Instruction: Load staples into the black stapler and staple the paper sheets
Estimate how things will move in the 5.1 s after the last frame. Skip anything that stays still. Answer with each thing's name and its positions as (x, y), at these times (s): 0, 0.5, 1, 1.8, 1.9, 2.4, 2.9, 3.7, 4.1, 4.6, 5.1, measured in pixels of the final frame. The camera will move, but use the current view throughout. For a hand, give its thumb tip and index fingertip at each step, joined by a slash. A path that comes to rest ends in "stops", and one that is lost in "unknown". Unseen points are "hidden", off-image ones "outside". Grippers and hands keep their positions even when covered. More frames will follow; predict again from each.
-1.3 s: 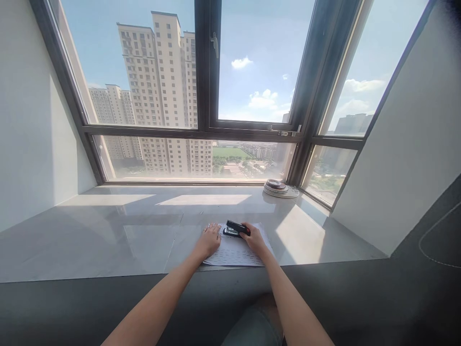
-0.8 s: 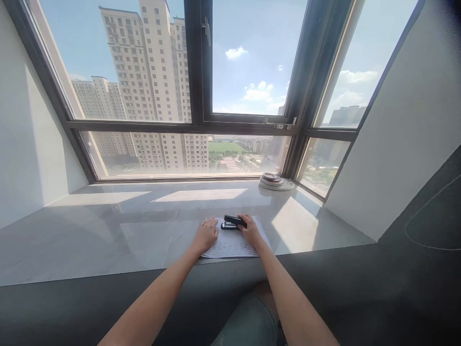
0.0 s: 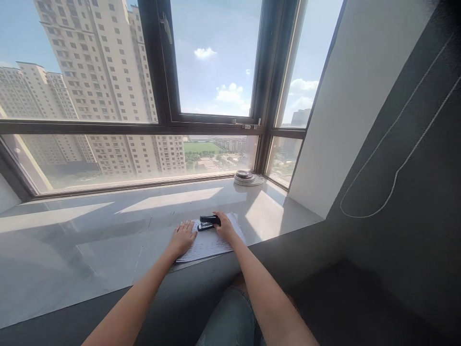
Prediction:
black stapler: (209, 222) (210, 223) (210, 220) (207, 210) (207, 211) (207, 210) (207, 210) (205, 204) (203, 205) (204, 203) (211, 206)
left hand: (196, 231)/(195, 222) (196, 232)/(195, 223) (196, 210)/(202, 211) (196, 206)/(200, 209) (197, 205)/(201, 210) (192, 203)/(198, 204) (190, 202)/(197, 203) (186, 200)/(198, 200) (186, 201)/(197, 201) (188, 200)/(197, 201) (193, 202)/(196, 200)
right hand: (216, 225)/(212, 213) (217, 226)/(213, 217) (215, 223)/(213, 218) (211, 207)/(205, 208) (212, 208)/(205, 207) (215, 207)/(206, 205) (209, 214)/(203, 209) (210, 205)/(201, 201) (212, 205)/(199, 205) (211, 203)/(200, 204) (211, 209)/(208, 207)

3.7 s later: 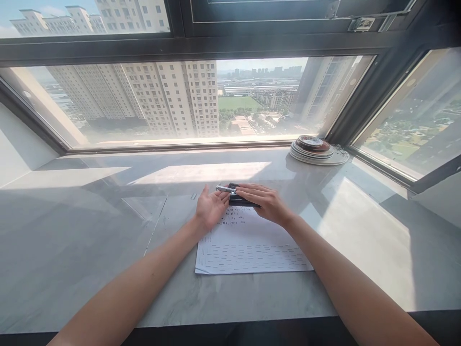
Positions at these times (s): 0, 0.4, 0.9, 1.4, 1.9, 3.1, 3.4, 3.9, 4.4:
black stapler: (242, 196) (239, 198) (240, 195) (254, 204) (248, 215) stops
short strip of staples: hidden hidden hidden (222, 197) (222, 189) (268, 175) (276, 181) hidden hidden
left hand: (211, 182)/(230, 185) (211, 183)/(228, 187) (214, 183)/(228, 186) (221, 188)/(227, 184) (232, 191)/(232, 185) (226, 187)/(234, 184) (219, 183)/(220, 183) (188, 197)/(188, 194) (189, 196)/(193, 191)
right hand: (251, 199)/(235, 193) (255, 198)/(232, 199) (253, 196)/(233, 196) (255, 212)/(248, 202) (250, 224)/(241, 214) (272, 177)/(267, 176) (278, 181)/(275, 182) (291, 178)/(289, 178) (290, 182)/(289, 183)

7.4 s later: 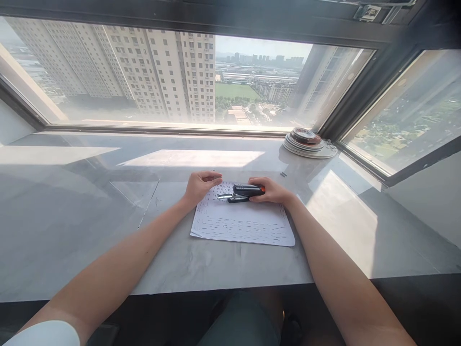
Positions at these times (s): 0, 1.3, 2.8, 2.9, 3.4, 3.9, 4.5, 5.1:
strip of staples: (220, 179) (222, 179) (224, 186) (225, 187) (225, 188) (225, 188) (226, 189) hidden
left hand: (224, 180)/(222, 176) (225, 181)/(225, 176) (228, 189)/(229, 185) (228, 191)/(229, 187) (228, 192)/(230, 189) (228, 192)/(230, 189) (229, 192)/(229, 189) (217, 180)/(220, 180)

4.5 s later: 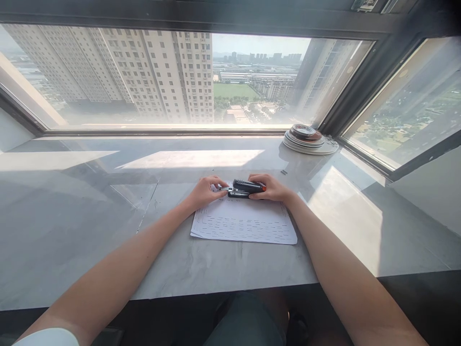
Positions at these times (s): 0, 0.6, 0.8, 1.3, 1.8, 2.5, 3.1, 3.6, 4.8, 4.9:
black stapler: (246, 188) (246, 189) (246, 189) (246, 189) (247, 189) (246, 189) (247, 189) (247, 189) (269, 171) (273, 169)
handwritten paper sheets: (243, 211) (243, 211) (243, 211) (243, 211) (243, 211) (243, 211) (243, 211) (243, 211) (236, 207) (229, 203)
left hand: (229, 192)/(229, 189) (216, 180)/(220, 180) (215, 181)/(218, 181) (216, 181)/(218, 182) (220, 183)/(223, 182) (220, 184)/(224, 184) (223, 193)/(228, 190) (224, 195)/(228, 190) (204, 184)/(218, 182) (197, 185)/(211, 180)
right hand: (250, 197)/(254, 192) (249, 197)/(253, 192) (249, 197)/(252, 192) (250, 197)/(252, 192) (250, 197)/(253, 192) (250, 197)/(254, 192) (250, 196)/(253, 192) (249, 196)/(252, 192) (272, 171)/(270, 167) (274, 170)/(272, 165)

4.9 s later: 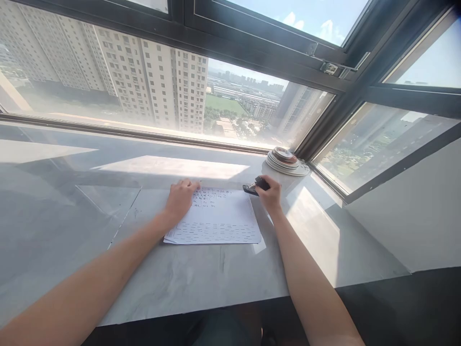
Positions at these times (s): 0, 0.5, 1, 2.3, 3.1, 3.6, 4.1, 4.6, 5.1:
black stapler: (257, 185) (259, 188) (252, 189) (251, 192) (251, 190) (250, 190) (251, 192) (249, 193) (246, 194)
left hand: (184, 195)/(199, 190) (214, 207)/(219, 197) (215, 207)/(220, 198) (213, 206)/(220, 200) (212, 208)/(218, 205) (235, 206)/(247, 197) (237, 210)/(251, 203) (237, 213)/(249, 205) (239, 214)/(249, 205)
right hand: (258, 187)/(257, 183) (261, 192)/(257, 187) (254, 194)/(248, 189) (252, 186)/(246, 190) (244, 196)/(239, 188) (250, 181)/(245, 190) (249, 181)/(255, 193) (246, 184)/(249, 194) (247, 184)/(246, 194)

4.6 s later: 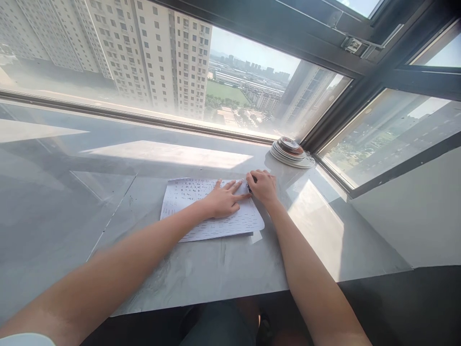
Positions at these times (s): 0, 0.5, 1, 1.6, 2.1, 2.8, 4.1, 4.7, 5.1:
black stapler: (252, 184) (249, 185) (253, 184) (258, 182) (276, 172) (243, 178) (286, 207) (294, 212) (294, 212)
handwritten paper sheets: (211, 207) (213, 207) (215, 207) (213, 207) (214, 207) (214, 207) (274, 222) (282, 225) (282, 225)
left hand: (239, 204)/(252, 196) (241, 205)/(251, 196) (242, 206)/(251, 197) (242, 205)/(252, 195) (241, 184)/(247, 178) (161, 158)/(150, 162) (173, 171)/(164, 166) (190, 193)/(181, 189) (195, 190)/(186, 186)
right hand: (249, 174)/(252, 185) (250, 175)/(248, 185) (248, 177)/(249, 185) (252, 181)/(255, 178) (273, 171)/(276, 173) (241, 178)/(247, 179) (283, 208)/(290, 205) (198, 166)/(213, 175) (206, 168)/(219, 183)

